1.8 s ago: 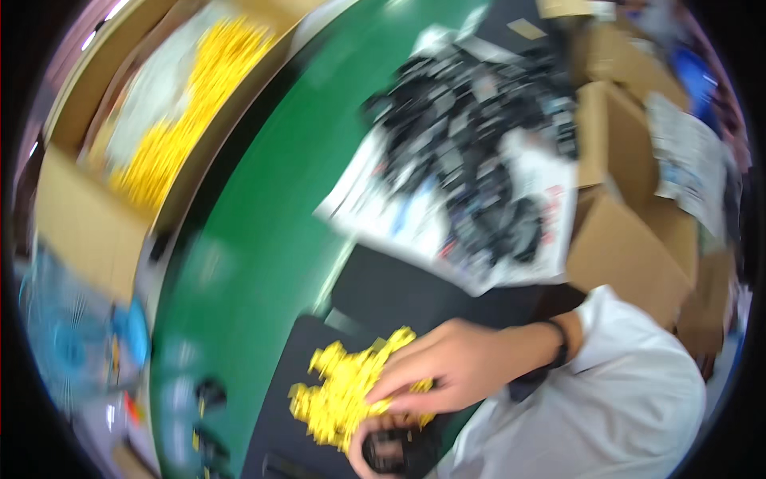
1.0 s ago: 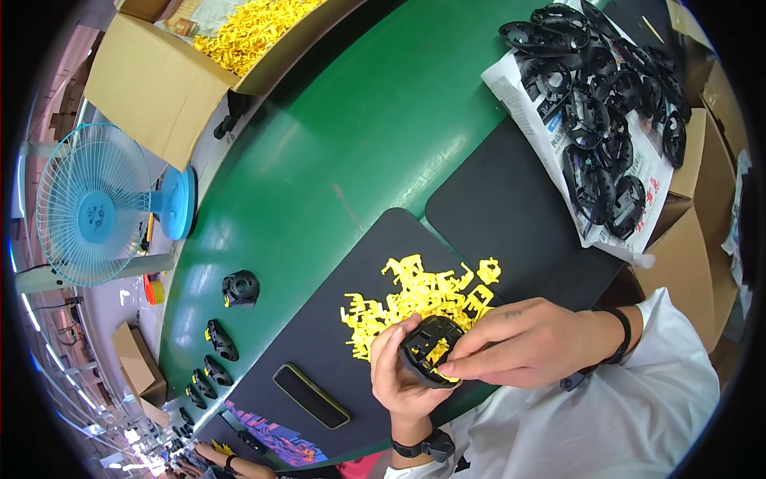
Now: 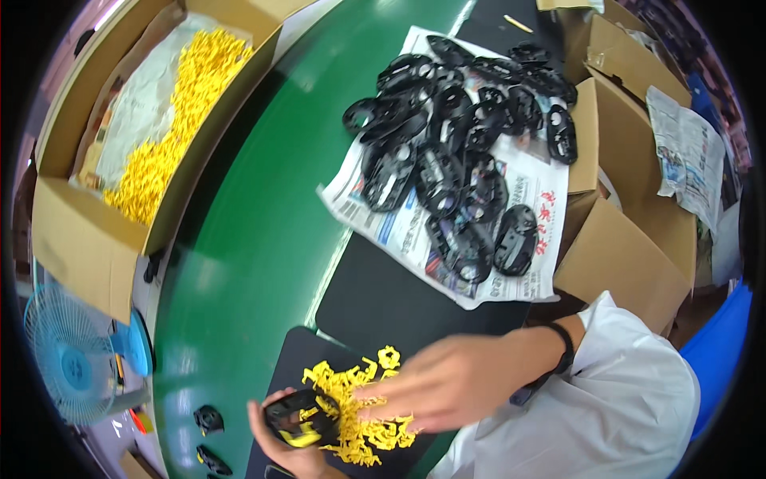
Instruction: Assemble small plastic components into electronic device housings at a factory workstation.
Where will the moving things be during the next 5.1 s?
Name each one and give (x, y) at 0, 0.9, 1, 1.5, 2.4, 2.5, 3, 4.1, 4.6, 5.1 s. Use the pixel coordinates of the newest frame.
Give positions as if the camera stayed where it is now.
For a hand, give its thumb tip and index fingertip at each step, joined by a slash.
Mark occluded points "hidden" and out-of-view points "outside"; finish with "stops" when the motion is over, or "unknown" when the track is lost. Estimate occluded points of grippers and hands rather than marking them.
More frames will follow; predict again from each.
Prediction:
black plastic mouse housing: (302, 418) (231, 370) stops
black plastic mouse housing: (482, 188) (482, 188) (481, 194) (400, 469) (364, 475) (361, 473) (344, 455) (338, 457) (331, 454) (267, 383)
small yellow plastic clip: (304, 433) (210, 369) stops
small yellow plastic clip: hidden hidden hidden hidden (377, 393) (360, 429) (350, 459) (345, 464) (345, 461) (248, 390)
left hand: (297, 419)/(251, 398) (231, 414)/(212, 403) (258, 436)/(238, 422) outside/(396, 434) outside/(361, 425) outside/(368, 424) outside/(340, 414) (377, 472)/(332, 428) outside/(318, 429) (231, 385)/(246, 350)
right hand: (418, 421)/(373, 410) (510, 217)/(494, 181) (504, 219)/(485, 194) (467, 456)/(454, 453) (399, 383)/(389, 373) (393, 414)/(372, 409) (388, 446)/(361, 457) (389, 466)/(366, 470) (401, 470)/(360, 468) (483, 204)/(458, 178)

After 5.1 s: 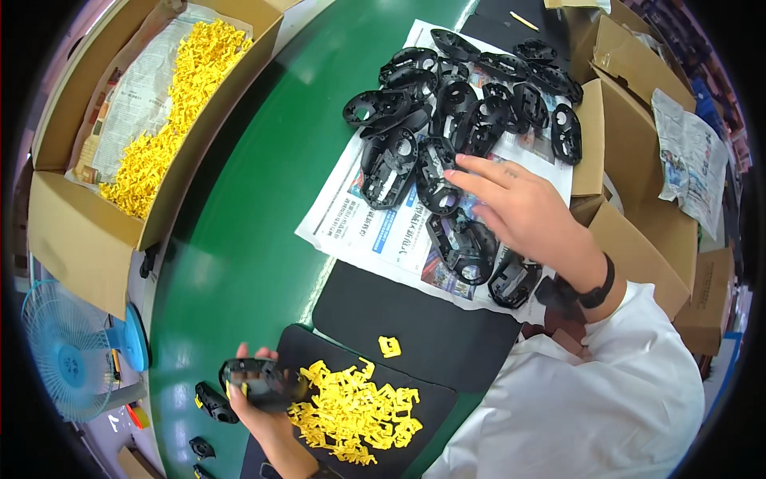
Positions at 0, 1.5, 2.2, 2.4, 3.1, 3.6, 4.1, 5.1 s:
black plastic mouse housing: (261, 382) (217, 396) stops
black plastic mouse housing: (437, 175) (350, 454) (361, 427) (364, 423) (323, 461) (316, 404) (225, 379) (225, 379)
black plastic mouse housing: (485, 127) (485, 127) (485, 127) (485, 127) (485, 127) (485, 127) (477, 136) (371, 455)
small yellow plastic clip: (242, 389) (206, 396) stops
small yellow plastic clip: (389, 346) (379, 365) (360, 437) (360, 438) (339, 473) (317, 424) (208, 377) (208, 377)
left hand: (225, 384)/(241, 348) (341, 470)/(339, 420) (401, 443)/(339, 399) (414, 427)/(341, 398) (365, 448)/(304, 450) (328, 421)/(289, 358) (216, 343)/(203, 337) outside/(351, 420)
right hand: (485, 204)/(459, 177) (405, 364)/(387, 353) (400, 431)/(368, 428) (398, 438)/(379, 438) (401, 463)/outside (422, 400)/(392, 396) (489, 124)/(474, 105) (440, 372)/(435, 362)

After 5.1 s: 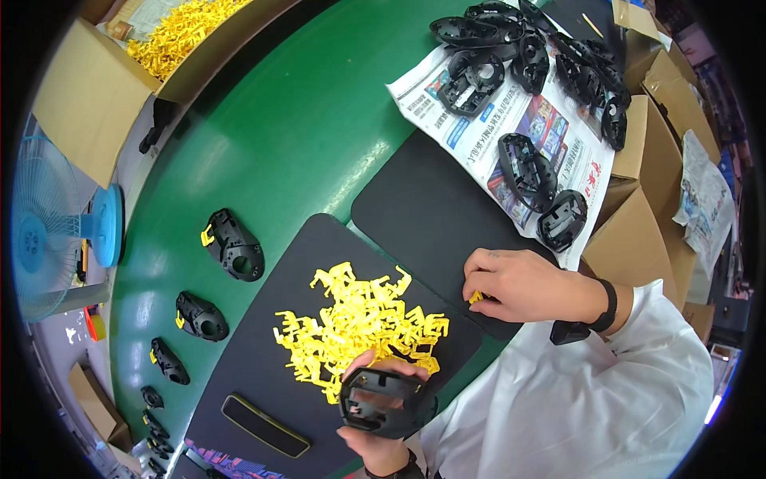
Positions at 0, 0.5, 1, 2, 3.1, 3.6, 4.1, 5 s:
black plastic mouse housing: (387, 402) (394, 380) (398, 375) (394, 372) (266, 230) (227, 264) stops
black plastic mouse housing: (576, 79) (576, 79) (576, 79) (576, 79) (576, 79) (571, 93) (361, 421) (417, 354)
small yellow plastic clip: (476, 297) (408, 378) (410, 381) (405, 373) (242, 223) (203, 271) stops
left hand: (326, 436)/(367, 353) (424, 428)/(364, 344) (459, 410)/(361, 343) (443, 394)/(353, 346) (230, 216)/(231, 188) (265, 309)/(242, 279) (343, 461)/(324, 385) (439, 404)/(383, 313)
right hand: (476, 310)/(473, 296) (450, 379)/(424, 377) (452, 386)/(431, 390) (454, 395)/(417, 401) (573, 127)/(571, 94) (595, 137)/(603, 131) (427, 334)/(412, 317) (463, 314)/(444, 299)

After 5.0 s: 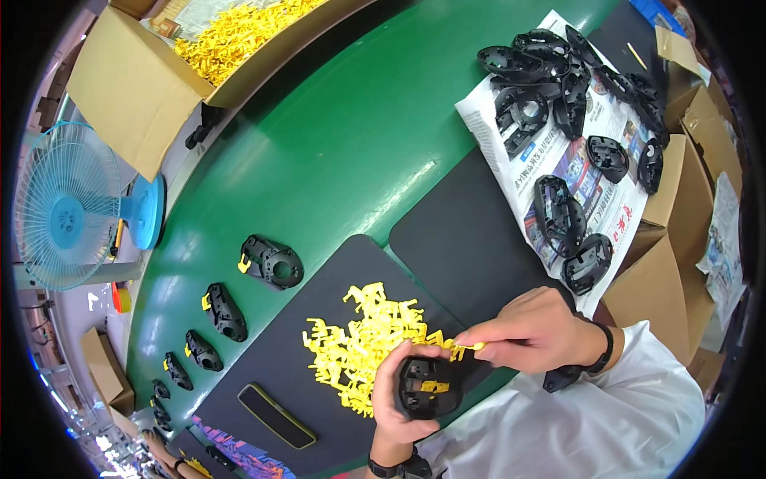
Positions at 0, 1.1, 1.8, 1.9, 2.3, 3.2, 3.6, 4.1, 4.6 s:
black plastic mouse housing: (427, 387) (388, 383) (401, 373) (402, 372) (392, 380) (402, 377) (393, 377) (369, 332) (286, 244)
small yellow plastic clip: (467, 348) (395, 394) (410, 379) (410, 379) (406, 393) (414, 389) (408, 392) (375, 353) (263, 232)
left hand: (439, 432)/(404, 342) (432, 419)/(350, 361) (456, 396)/(371, 361) (458, 395)/(374, 359) (414, 388)/(349, 384) (451, 431)/(364, 368) (450, 422)/(352, 375) (385, 350)/(340, 285) (251, 237)/(230, 230)
right hand: (476, 356)/(461, 340) (427, 407)/(410, 406) (444, 394)/(419, 392) (446, 393)/(420, 392) (455, 405)/(413, 412) (444, 399)/(427, 399) (446, 404)/(413, 403) (478, 386)/(439, 350) (615, 181)/(609, 144)

